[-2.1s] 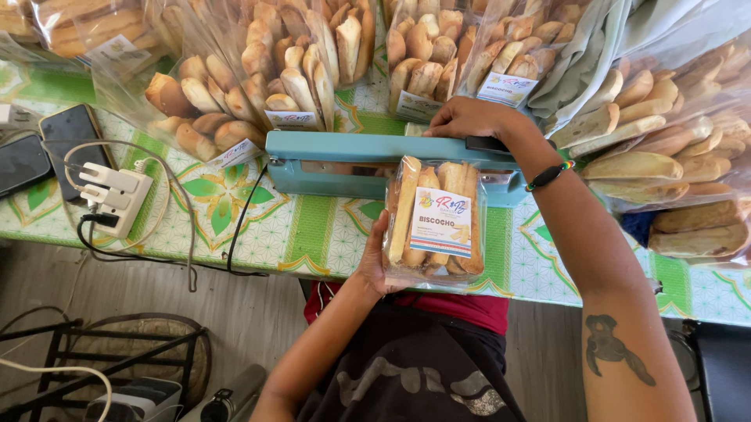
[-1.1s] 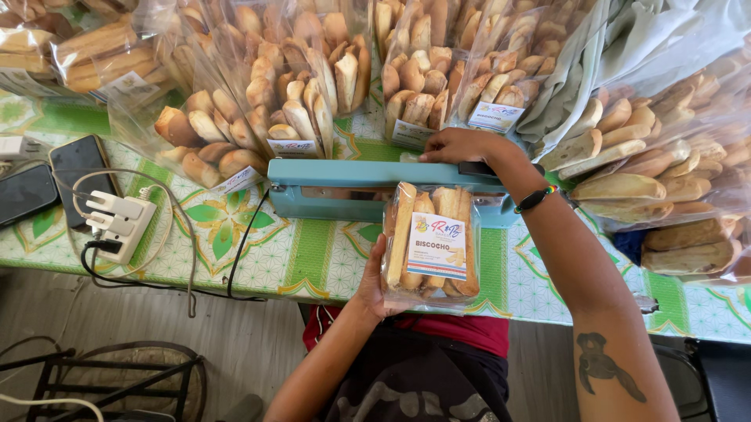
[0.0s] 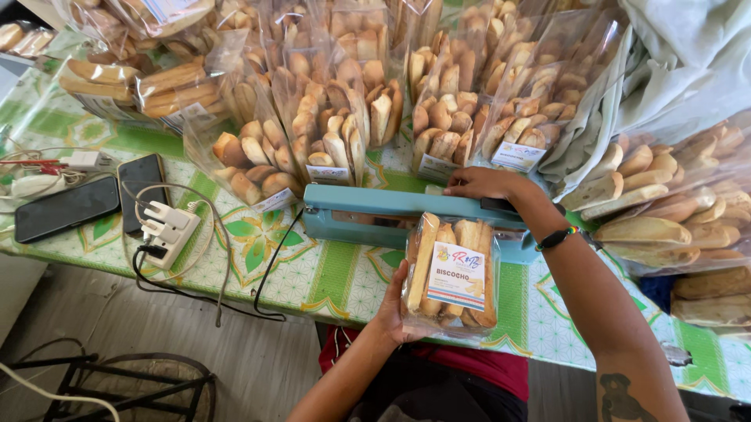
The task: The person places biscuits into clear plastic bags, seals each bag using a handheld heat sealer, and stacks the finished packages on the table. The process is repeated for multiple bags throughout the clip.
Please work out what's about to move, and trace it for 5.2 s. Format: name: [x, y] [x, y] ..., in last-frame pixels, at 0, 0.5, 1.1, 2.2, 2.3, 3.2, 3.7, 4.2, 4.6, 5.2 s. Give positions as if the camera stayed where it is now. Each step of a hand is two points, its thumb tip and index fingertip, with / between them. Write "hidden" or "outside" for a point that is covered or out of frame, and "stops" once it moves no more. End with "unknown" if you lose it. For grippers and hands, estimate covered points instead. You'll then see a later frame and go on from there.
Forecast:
blue heat sealer with hinged arm: [420, 213] [417, 211] [425, 208] [436, 207] stops
clear bag of biscuits: [453, 274] [452, 272] [451, 274] [423, 280] [424, 278] [423, 277] [425, 291] [413, 301] [395, 306] [387, 102]
left hand: [399, 262]/[449, 261] [397, 261]/[450, 260] [398, 268]/[448, 266] [409, 273]/[405, 267] [400, 269]/[398, 265] [422, 277]/[388, 216] [428, 290]/[398, 225] [405, 279]/[410, 267] [388, 275]/[396, 278] [341, 17]/[334, 9]
right hand: [446, 193]/[450, 191] [445, 191]/[450, 188] [450, 157]/[453, 156] [444, 277]/[439, 264] [457, 273]/[453, 261] [442, 269]/[436, 241] [434, 272]/[438, 275] [423, 277]/[426, 270] [437, 275]/[435, 260] [490, 270]/[491, 261]

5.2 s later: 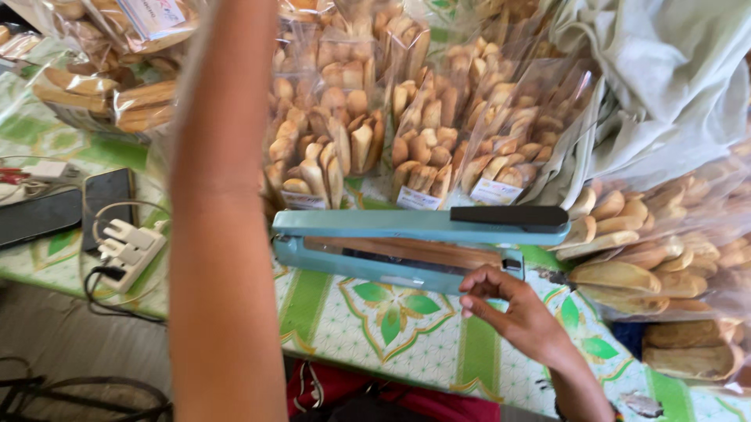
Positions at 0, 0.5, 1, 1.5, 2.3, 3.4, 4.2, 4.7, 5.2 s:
clear bag of biscuits: [375, 129] [383, 22] [367, 37] stops
clear bag of biscuits: [225, 186] [225, 186] [225, 186] [225, 186] [354, 347] [439, 336] [435, 334] [426, 331] [420, 337]
left hand: [340, 47]/[334, 38] [339, 38]/[325, 36] [273, 127]/[259, 91] [227, 184]/[158, 128] [324, 290]/[330, 296] [429, 298]/[450, 276] [427, 275]/[430, 274] [423, 311]/[420, 312] [412, 337]/[409, 329]
right hand: [464, 303]/[466, 295] [472, 316]/[472, 305] [461, 319]/[460, 310] [416, 332]/[417, 318] [371, 404]/[402, 287] [456, 356]/[482, 305] [466, 357]/[476, 294] [454, 335]/[446, 317] [454, 318]/[453, 311]

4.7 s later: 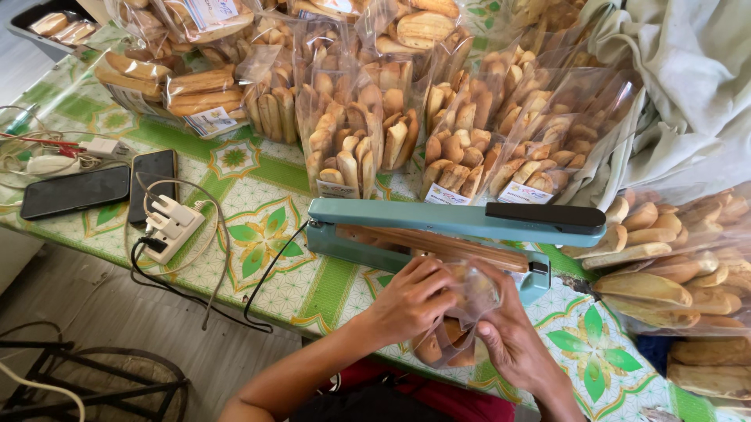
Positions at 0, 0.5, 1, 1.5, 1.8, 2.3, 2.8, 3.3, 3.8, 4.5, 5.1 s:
clear bag of biscuits: [455, 316] [449, 322] [446, 341] [443, 324] [439, 325] [449, 317] [457, 311] [455, 308] [465, 307] [466, 357] [463, 330]
left hand: [447, 304]/[445, 303] [438, 324]/[434, 318] [426, 333]/[441, 321] [427, 315]/[427, 311] [427, 293]/[437, 291] [436, 297]/[444, 296] [455, 294]/[457, 285] [454, 291]/[456, 283] [461, 287]/[435, 262] [439, 300]/[440, 261] [412, 303]/[459, 305]
right hand: [479, 326]/[470, 311] [477, 313]/[476, 307] [495, 349]/[481, 316] [481, 314]/[471, 301] [472, 313]/[466, 305] [476, 299]/[469, 296] [479, 300]/[477, 289] [479, 298]/[489, 289] [480, 294]/[520, 276] [483, 302]/[477, 286] [480, 274]/[480, 268]

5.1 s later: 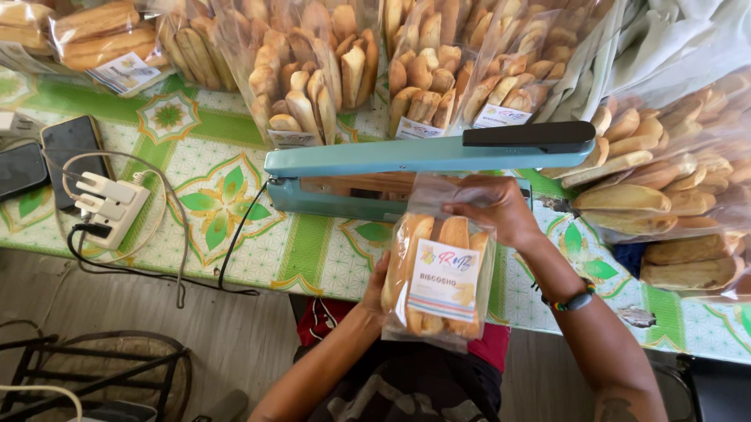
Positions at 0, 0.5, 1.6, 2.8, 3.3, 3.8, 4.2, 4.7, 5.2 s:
blue heat sealer with hinged arm: [414, 166] [414, 166] [399, 177] stops
clear bag of biscuits: [439, 270] [449, 239] [443, 239] [444, 238] [443, 239] [443, 239] stops
left hand: [384, 250]/[433, 243] [387, 228]/[452, 225] [387, 225]/[446, 223] stops
right hand: [450, 208]/[449, 202] [446, 185]/[445, 172] [439, 145]/[447, 137] [424, 155]/[434, 157] [424, 156]/[435, 156] [423, 156]/[433, 156] [424, 155]/[435, 155] [423, 157]/[434, 156] [427, 151]/[435, 150]

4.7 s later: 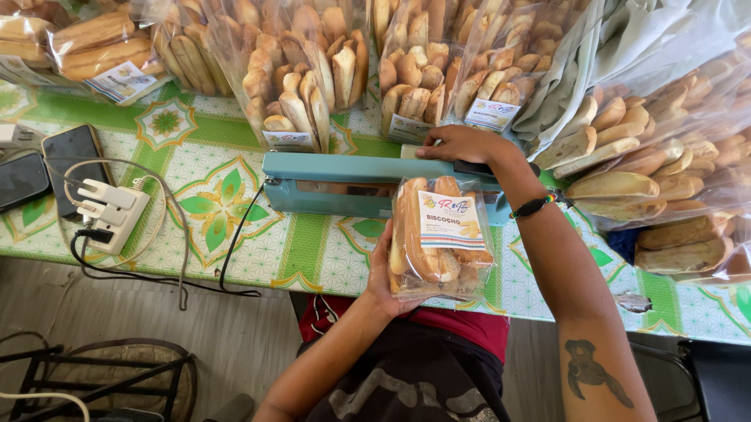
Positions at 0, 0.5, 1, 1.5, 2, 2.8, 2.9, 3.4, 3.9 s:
clear bag of biscuits: [440, 238] [441, 242] [427, 268] [413, 246] [414, 251] [414, 264] [412, 259] [420, 234] [187, 235]
left hand: [386, 220]/[443, 218] [387, 224]/[442, 222] [374, 250]/[417, 234] [386, 264]/[370, 196] [389, 245]/[389, 240] [381, 247]/[372, 225] [379, 253]/[359, 225] [387, 251]/[380, 251] [120, 239]/[116, 224]
right hand: [418, 155]/[429, 154] [422, 150]/[430, 148] [436, 142]/[432, 137] [430, 234]/[427, 224] [459, 246]/[456, 237] [383, 314]/[381, 292] [383, 318]/[378, 294] [392, 303]/[372, 274] [533, 225]/[543, 229]

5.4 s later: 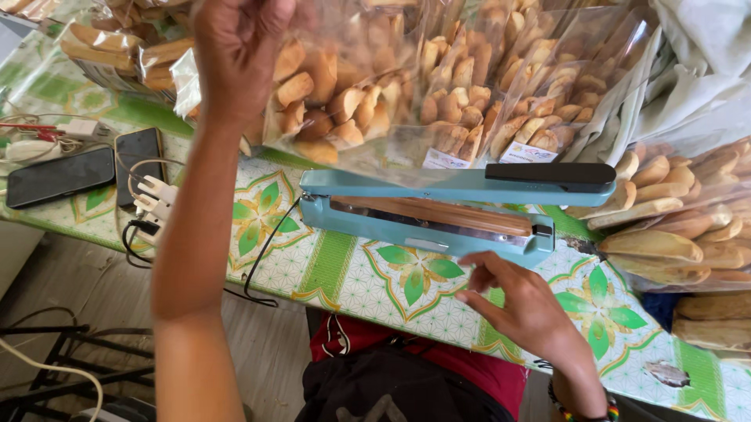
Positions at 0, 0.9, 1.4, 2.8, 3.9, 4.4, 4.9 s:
clear bag of biscuits: [329, 103] [442, 254] [438, 258] [441, 264] [434, 266] [441, 264] [442, 263]
left hand: [285, 3]/[290, 13] [389, 212]/[415, 201] [407, 212]/[401, 210] [414, 245]/[420, 250] [415, 263]/[422, 262] [421, 245]/[427, 252] [434, 260]/[435, 251]
right hand: [456, 299]/[463, 258] [435, 308]/[481, 234] [459, 286]/[467, 247] [474, 265]/[462, 260] [466, 273]/[457, 259] [460, 260]/[458, 249] [454, 262]/[453, 254]

